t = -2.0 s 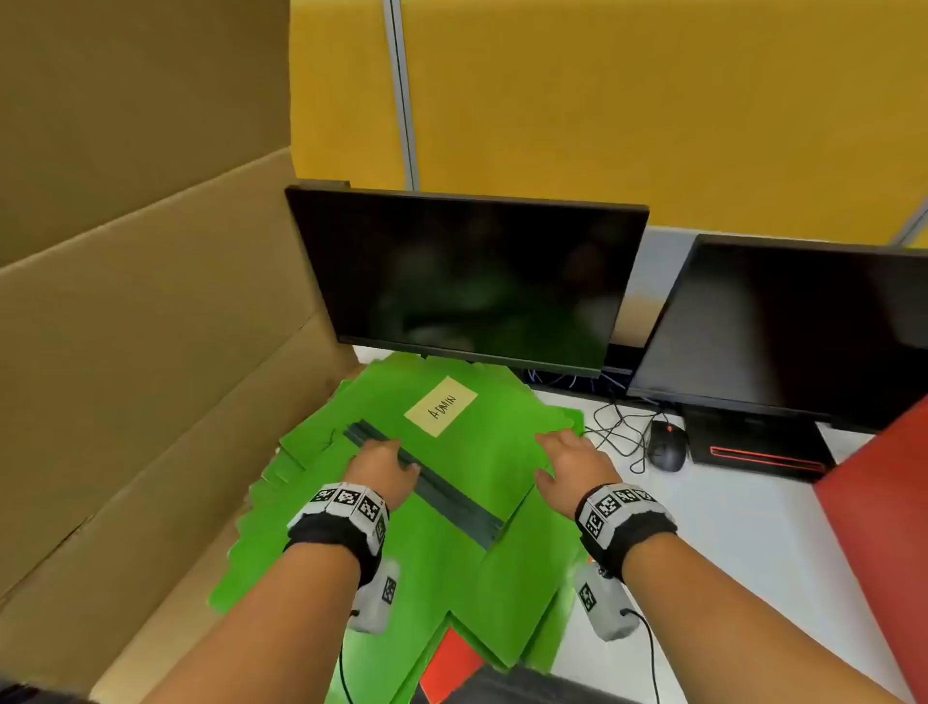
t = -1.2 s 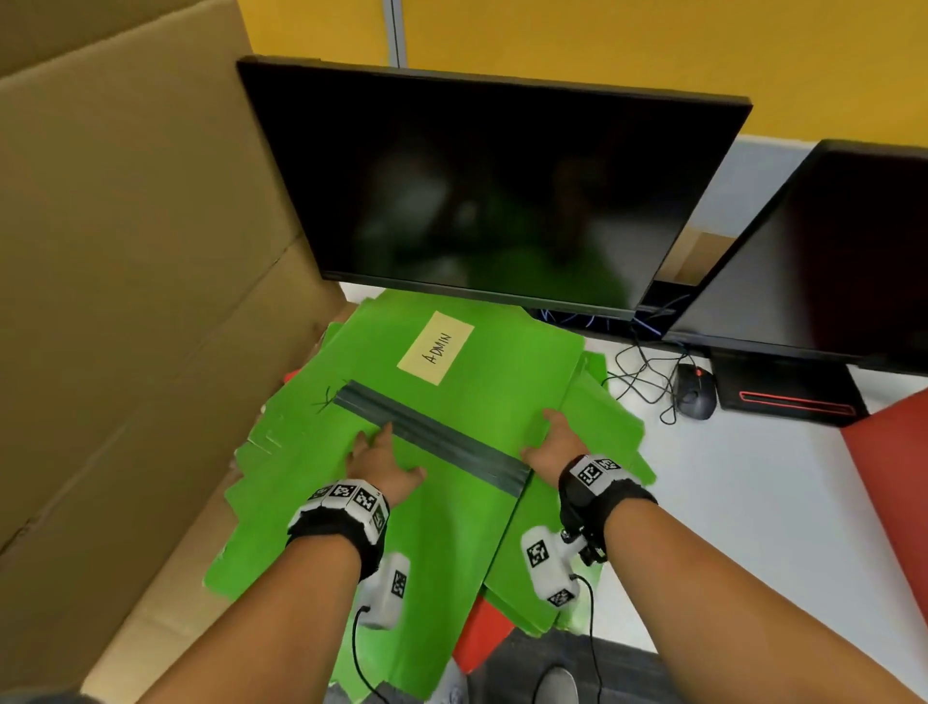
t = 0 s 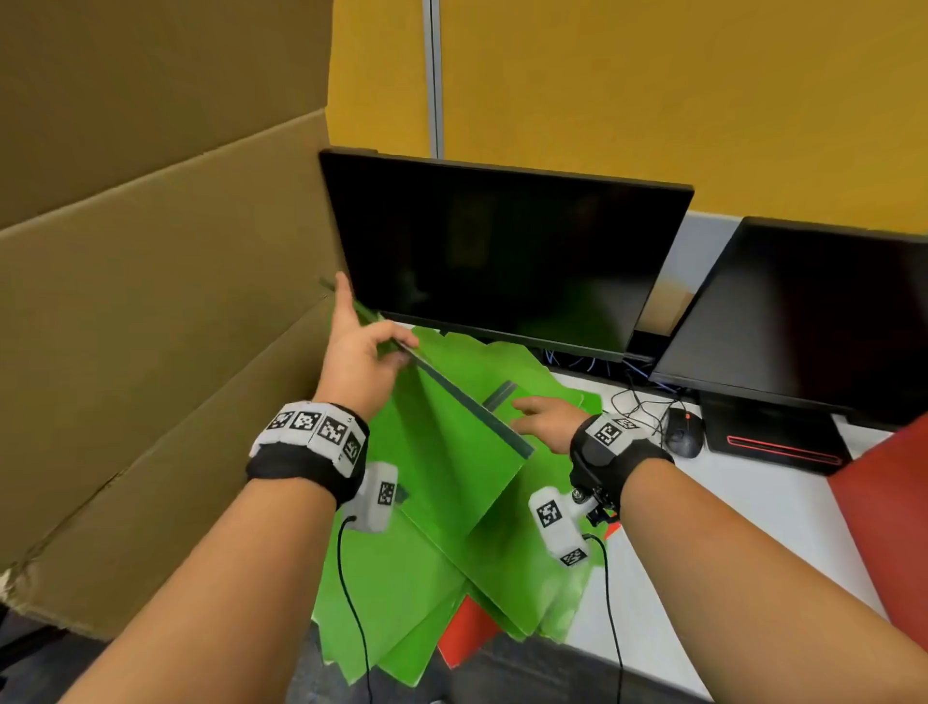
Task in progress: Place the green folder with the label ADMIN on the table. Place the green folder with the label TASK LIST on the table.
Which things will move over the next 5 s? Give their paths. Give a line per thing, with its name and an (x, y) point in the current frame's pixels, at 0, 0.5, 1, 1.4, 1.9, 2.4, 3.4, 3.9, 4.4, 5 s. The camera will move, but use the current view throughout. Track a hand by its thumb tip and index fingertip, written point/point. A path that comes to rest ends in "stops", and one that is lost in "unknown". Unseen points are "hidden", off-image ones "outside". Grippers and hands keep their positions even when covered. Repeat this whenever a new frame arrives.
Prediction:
green folder with yellow ADMIN label: (442, 435) (478, 392) (498, 372) (510, 399) (538, 422) (668, 537) (764, 573) (762, 574) (776, 570) (776, 570)
left hand: (407, 356)/(415, 350) (422, 367)/(461, 335) (401, 378)/(398, 338) (427, 405)/(420, 381) (455, 390)/(446, 403) (580, 493)/(593, 474) (682, 578)/(672, 521) (666, 537)/(663, 493) (556, 493)/(542, 455) (443, 501)/(418, 441)
right hand: (509, 423)/(513, 400) (508, 418)/(519, 386) (566, 396)/(569, 393) (571, 423)/(591, 408) (624, 423)/(624, 408) (750, 524)/(744, 523) (828, 593)/(804, 563) (785, 559)/(775, 531) (657, 496)/(647, 484) (597, 528)/(598, 536)

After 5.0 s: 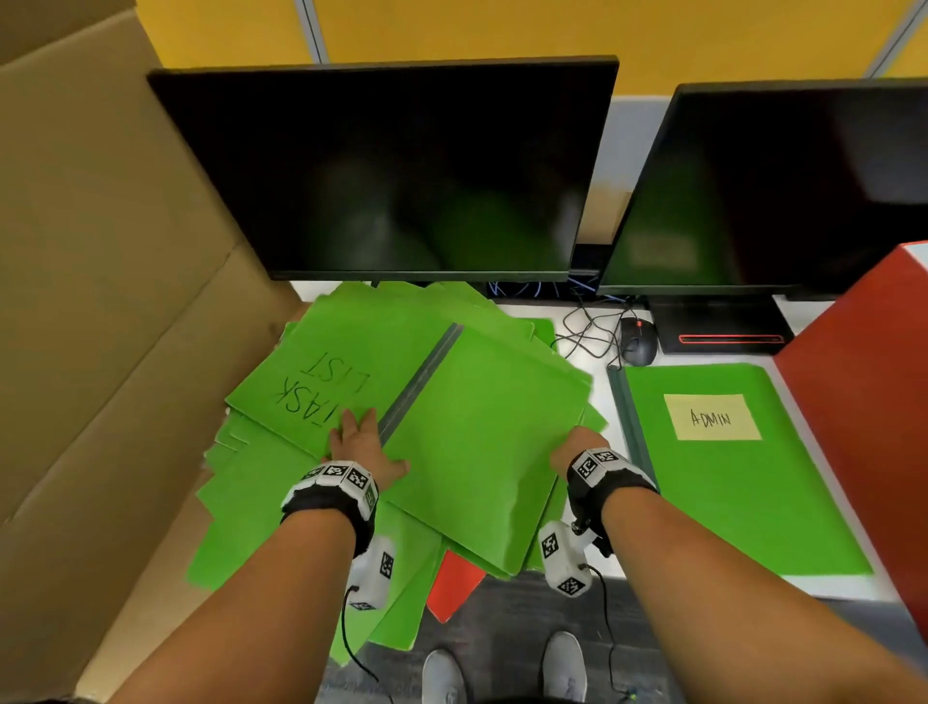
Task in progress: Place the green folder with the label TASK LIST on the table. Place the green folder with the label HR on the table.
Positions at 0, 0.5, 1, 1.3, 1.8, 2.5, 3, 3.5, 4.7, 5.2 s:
green folder with handwritten TASK LIST: (415, 392) (411, 390) (447, 358) (417, 346) (423, 355) (428, 455) (471, 460) (542, 465) (564, 468) (555, 481)
green folder with small HR label: hidden hidden hidden hidden hidden (318, 381) (318, 381) (389, 394) (389, 391) (326, 379)
left hand: (407, 464)/(368, 407) (399, 439)/(358, 397) (383, 356)/(330, 330) (340, 329)/(318, 297) (327, 394)/(346, 377) (354, 453)/(319, 424) (393, 456)/(386, 434) (415, 424)/(411, 420) (386, 396)/(391, 391) (319, 339)/(330, 341)
right hand: (566, 456)/(568, 464) (558, 412)/(566, 391) (548, 342)/(545, 303) (509, 354)/(516, 341) (592, 282)/(525, 308) (548, 437)/(548, 446) (567, 431)/(563, 405) (625, 450)/(626, 454) (609, 472)/(579, 426) (558, 454)/(548, 428)

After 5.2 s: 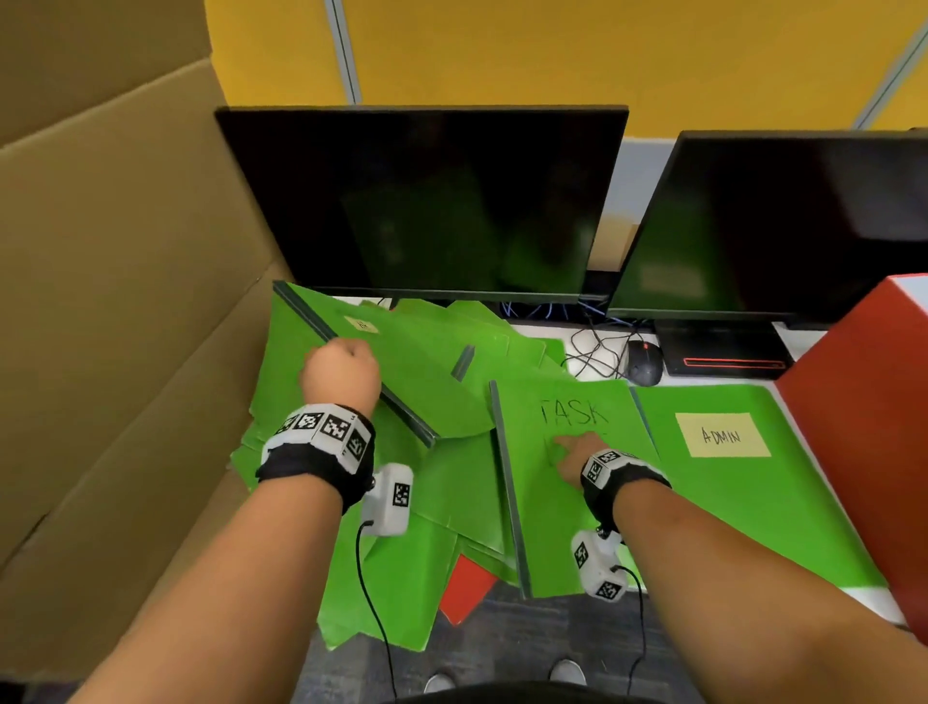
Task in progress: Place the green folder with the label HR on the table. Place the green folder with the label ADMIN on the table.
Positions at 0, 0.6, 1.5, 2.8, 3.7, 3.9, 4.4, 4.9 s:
green folder with small HR label: (370, 375) (382, 369) (543, 452) (584, 469) (571, 482) stops
second green folder with yellow ADMIN label: hidden hidden (437, 403) (437, 403) (437, 403) (430, 414) (410, 401) (384, 428)
left hand: (351, 346)/(359, 349) (331, 344)/(328, 299) (464, 467)/(459, 435) (494, 470)/(483, 435) (393, 478)/(385, 456) (385, 496)/(374, 472) (396, 465)/(385, 438) (328, 357)/(337, 353)
right hand: (568, 466)/(558, 441) (501, 404)/(501, 391) (635, 446)/(633, 425) (657, 475)/(656, 464) (540, 455)/(529, 437) (527, 467)/(515, 449) (523, 460)/(515, 441) (511, 417)/(510, 383)

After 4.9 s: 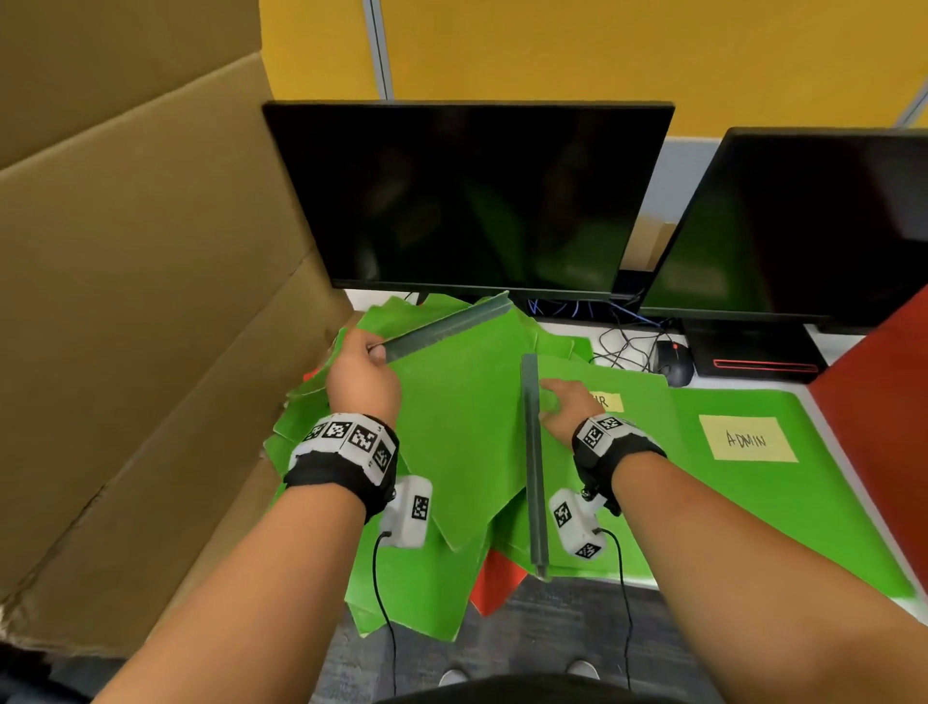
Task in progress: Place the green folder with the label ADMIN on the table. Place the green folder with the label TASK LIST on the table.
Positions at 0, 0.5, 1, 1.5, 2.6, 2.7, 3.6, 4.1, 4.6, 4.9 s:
green folder with small HR label: (606, 464) (606, 464) (606, 464) (606, 464) (606, 464) (606, 464) (628, 461) (644, 457) (650, 453) (656, 453)
second green folder with yellow ADMIN label: (442, 414) (418, 360) (437, 343) (491, 361) (628, 429) (656, 427) (761, 481) (780, 484) (790, 485) (791, 487)
left hand: (369, 348)/(376, 343) (332, 287)/(350, 271) (449, 313)/(433, 340) (425, 363)/(419, 363) (541, 410)/(531, 415) (560, 423)/(540, 412) (543, 461)/(524, 432) (532, 450)/(512, 431) (530, 449)/(514, 423) (534, 450)/(516, 422)
right hand: (543, 413)/(541, 379) (498, 314)/(493, 278) (502, 350)/(494, 345) (542, 377)/(534, 349) (701, 404)/(700, 386) (729, 403)/(725, 385) (767, 454)/(771, 425) (739, 504)/(721, 441) (707, 488)/(722, 436) (701, 470)/(703, 436)

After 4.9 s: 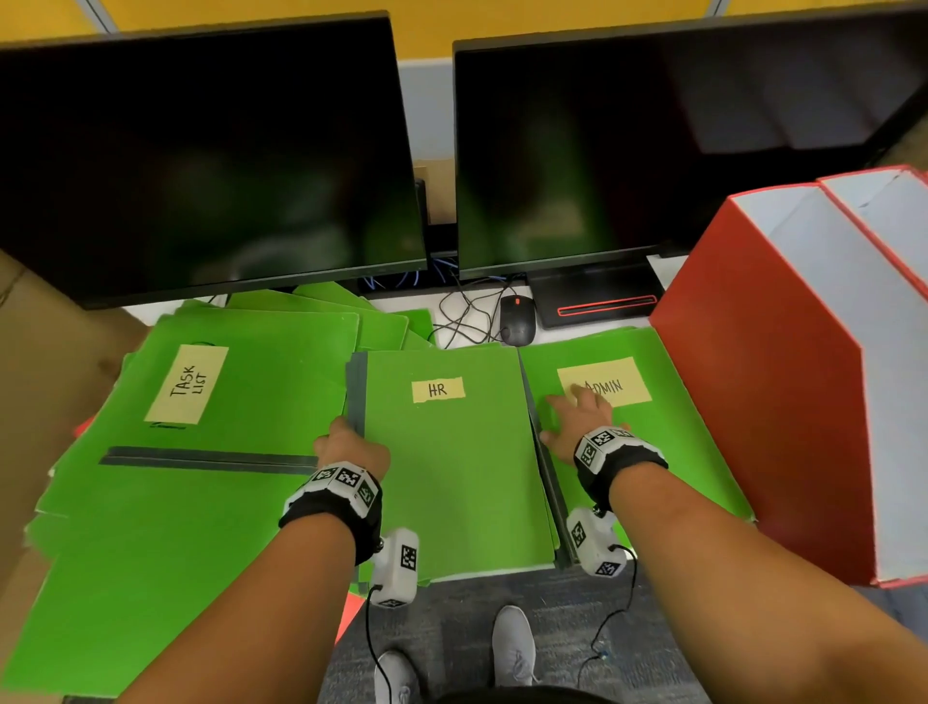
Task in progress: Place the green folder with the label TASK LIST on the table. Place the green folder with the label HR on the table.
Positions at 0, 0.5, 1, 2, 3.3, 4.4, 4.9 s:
green folder with small HR label: (451, 459) (403, 475) (403, 475) (403, 475) (403, 475) (349, 470) (327, 474)
green folder with yellow TASK LIST label: (215, 460) (215, 460) (215, 460) (179, 475) (239, 435) (483, 449) (493, 442)
left hand: (364, 458)/(348, 427) (319, 466)/(291, 432) (224, 518)/(194, 481) (110, 480)/(68, 423) (113, 490)/(89, 435) (351, 482)/(350, 460) (282, 474)/(277, 458)
right hand: (544, 436)/(547, 397) (443, 442)/(434, 422) (354, 470)/(349, 449) (235, 393)/(226, 386) (329, 432)/(361, 388) (566, 455)/(571, 425) (580, 442)/(578, 414)

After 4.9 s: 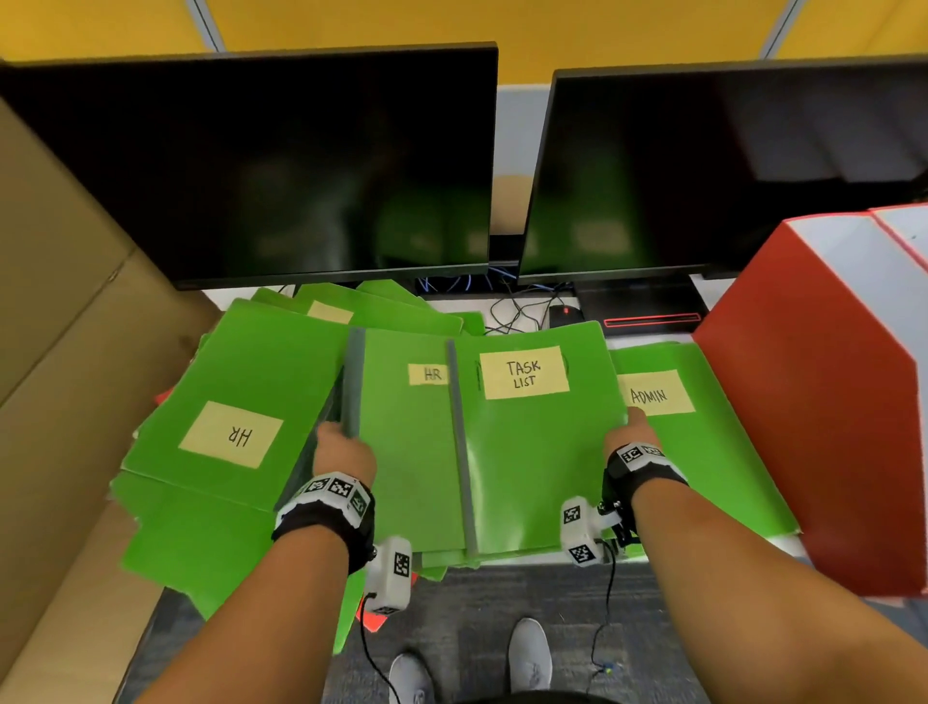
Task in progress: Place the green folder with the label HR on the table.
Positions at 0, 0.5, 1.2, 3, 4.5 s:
green folder with small HR label: (409, 443) (325, 415) (441, 454) (496, 450) (496, 450)
green folder with large HR label: (283, 414) (283, 414) (283, 414) (234, 433) (16, 461)
left hand: (348, 449)/(343, 436) (243, 466)/(232, 445) (353, 465)/(348, 456) (313, 495)/(288, 493) (92, 355)/(64, 340)
right hand: (627, 443)/(625, 418) (617, 441)/(626, 416) (584, 455)/(585, 439) (399, 500)/(395, 457) (344, 324)/(334, 298)

